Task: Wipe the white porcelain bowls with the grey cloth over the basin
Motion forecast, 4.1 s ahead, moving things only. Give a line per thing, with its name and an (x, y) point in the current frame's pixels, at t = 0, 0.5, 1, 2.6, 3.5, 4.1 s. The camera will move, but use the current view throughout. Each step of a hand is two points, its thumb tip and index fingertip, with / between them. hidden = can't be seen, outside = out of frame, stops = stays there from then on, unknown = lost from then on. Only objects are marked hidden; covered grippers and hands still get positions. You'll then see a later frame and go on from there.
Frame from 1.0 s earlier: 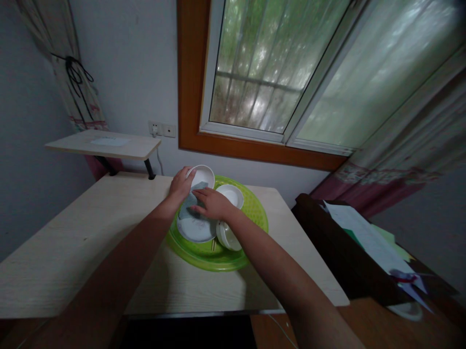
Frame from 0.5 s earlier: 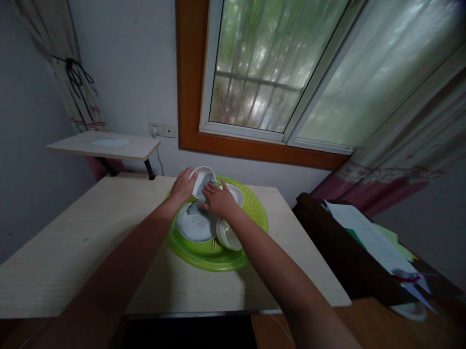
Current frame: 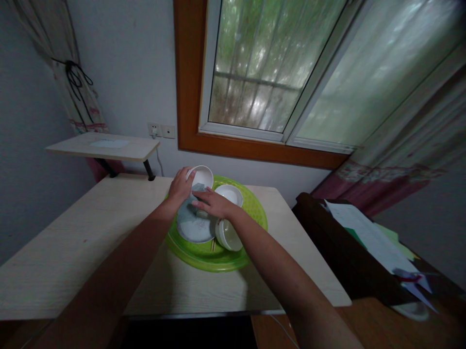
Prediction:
grey cloth: (195, 197) (203, 189) (193, 198) (202, 190) (198, 193) (205, 188)
right hand: (192, 205)/(189, 195) (201, 196)/(202, 188) (190, 209)/(189, 194) (199, 195)/(201, 186) (204, 202)/(198, 190) (211, 195)/(203, 183)

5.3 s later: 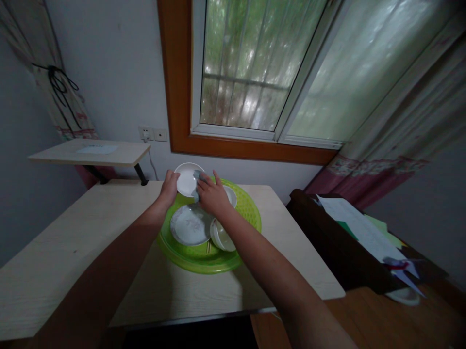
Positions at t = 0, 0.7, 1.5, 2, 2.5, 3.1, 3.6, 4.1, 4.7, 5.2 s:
white porcelain bowl: (189, 180) (194, 182) (194, 184) (194, 183) (197, 185) (195, 184) (197, 184) (195, 184) (195, 183) (198, 186)
grey cloth: (197, 184) (186, 195) (193, 194) (187, 196) (191, 192) (189, 199) (190, 193) (193, 193) (185, 199) (192, 193)
left hand: (178, 174)/(180, 176) (182, 175)/(182, 177) (184, 176)/(183, 179) (183, 175)/(182, 178) (189, 178)/(187, 182) (184, 175)/(184, 179) (187, 177)/(187, 181) (186, 176)/(186, 178) (185, 175)/(185, 179) (190, 178)/(189, 183)
right hand: (197, 198)/(196, 189) (179, 213)/(181, 192) (185, 204)/(196, 188) (182, 213)/(183, 193) (188, 205)/(192, 184) (191, 210)/(193, 202) (186, 209)/(186, 189) (188, 203)/(196, 191) (184, 216)/(183, 194) (185, 207)/(194, 186)

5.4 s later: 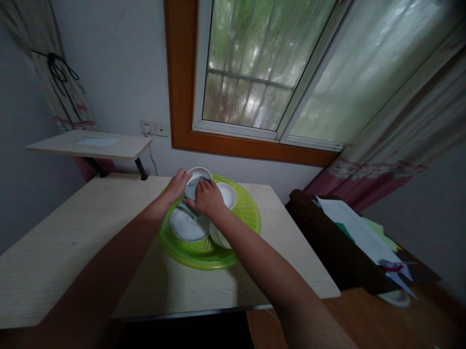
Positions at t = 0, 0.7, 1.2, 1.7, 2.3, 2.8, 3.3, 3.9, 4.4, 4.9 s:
grey cloth: (191, 193) (184, 197) (191, 192) (186, 205) (196, 190) (182, 204) (195, 190) (193, 200) (203, 186) (191, 195)
left hand: (191, 174)/(191, 177) (187, 172)/(187, 175) (191, 175)/(191, 178) (188, 173)/(188, 172) (188, 172)/(187, 172) (186, 171)/(185, 170) (187, 171)/(185, 169) (185, 169)/(185, 165) (187, 169)/(186, 173) (185, 170)/(185, 167)
right hand: (184, 200)/(199, 184) (180, 214)/(184, 190) (184, 204)/(197, 182) (183, 202)/(188, 202) (192, 195)/(196, 184) (183, 204)/(184, 185) (194, 202)/(194, 186) (196, 197)/(191, 192) (204, 189)/(202, 188) (191, 207)/(188, 190)

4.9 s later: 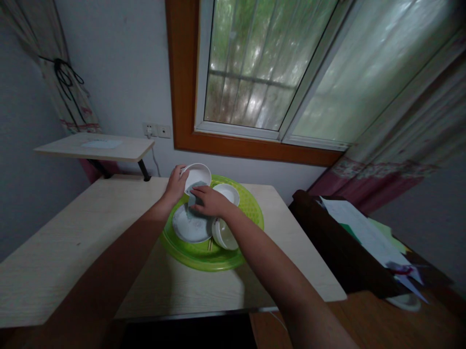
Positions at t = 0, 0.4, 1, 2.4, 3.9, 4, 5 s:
right hand: (193, 208)/(190, 191) (190, 200)/(189, 190) (187, 201)/(186, 188) (204, 201)/(198, 188) (202, 197)/(194, 191) (204, 196)/(197, 192) (195, 206)/(187, 185)

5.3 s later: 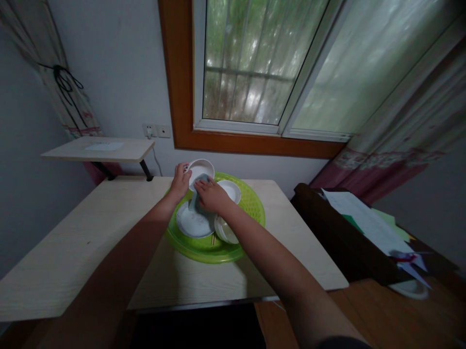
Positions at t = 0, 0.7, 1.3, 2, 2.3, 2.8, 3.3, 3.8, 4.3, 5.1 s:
grey cloth: (197, 190) (197, 192) (204, 184) (199, 194) (199, 186) (198, 181) (200, 184) (193, 195) (201, 185) (196, 197)
left hand: (190, 172)/(189, 166) (187, 171)/(188, 167) (188, 171)/(188, 169) (193, 174)/(197, 174) (190, 172)/(194, 173) (190, 172)/(193, 174) (190, 172)/(192, 173) (189, 171)/(190, 166) (189, 170)/(191, 167) (191, 172)/(193, 170)
right hand: (201, 200)/(195, 185) (199, 195)/(193, 188) (205, 191)/(203, 191) (189, 202)/(193, 182) (190, 201)/(193, 182) (188, 205)/(188, 185) (192, 199)/(200, 190) (191, 194)/(187, 188) (198, 192)/(200, 189) (193, 194)/(191, 191)

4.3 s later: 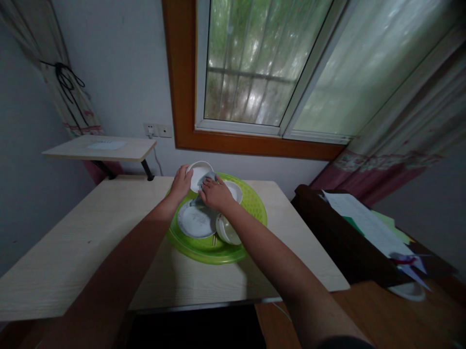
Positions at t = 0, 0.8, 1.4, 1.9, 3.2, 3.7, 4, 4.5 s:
grey cloth: (202, 185) (197, 197) (203, 195) (196, 193) (193, 195) (196, 193) (204, 180) (204, 179)
left hand: (191, 170)/(193, 167) (193, 171)/(195, 170) (191, 170)/(193, 169) (192, 171)/(194, 173) (191, 169)/(194, 169) (190, 168)/(192, 164) (190, 172)/(180, 159) (187, 170)/(184, 160)
right hand: (199, 192)/(201, 189) (195, 194)/(193, 191) (201, 193)/(204, 193) (193, 205)/(190, 186) (195, 201)/(196, 191) (199, 197)/(195, 188) (205, 190)/(203, 190) (205, 192)/(201, 186)

